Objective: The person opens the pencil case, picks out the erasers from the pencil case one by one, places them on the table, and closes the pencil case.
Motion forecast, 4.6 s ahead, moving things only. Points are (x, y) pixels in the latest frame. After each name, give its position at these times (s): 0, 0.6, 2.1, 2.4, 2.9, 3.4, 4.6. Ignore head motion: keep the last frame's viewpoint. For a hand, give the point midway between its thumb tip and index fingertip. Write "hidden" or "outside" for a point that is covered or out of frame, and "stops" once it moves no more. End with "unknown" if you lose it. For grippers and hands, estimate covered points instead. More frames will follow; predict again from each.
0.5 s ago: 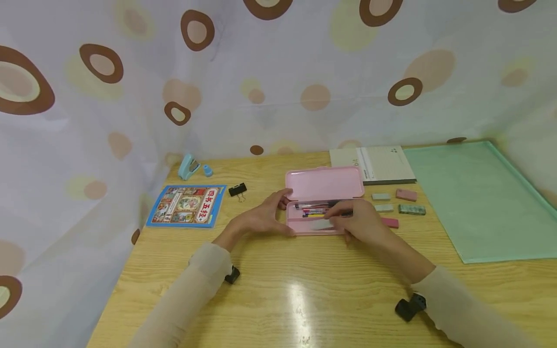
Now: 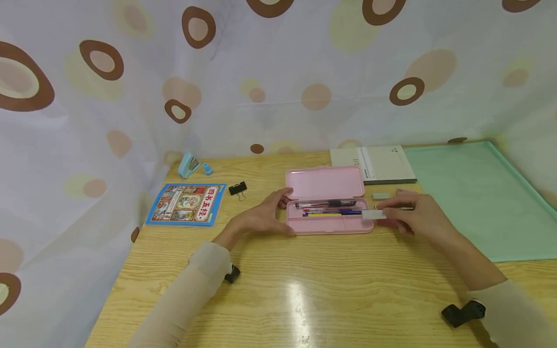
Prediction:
white rectangular eraser: (374, 215) (418, 223) stops
right hand: (382, 206) (427, 215) (390, 189) (376, 172) (369, 167) (371, 167) (363, 201)

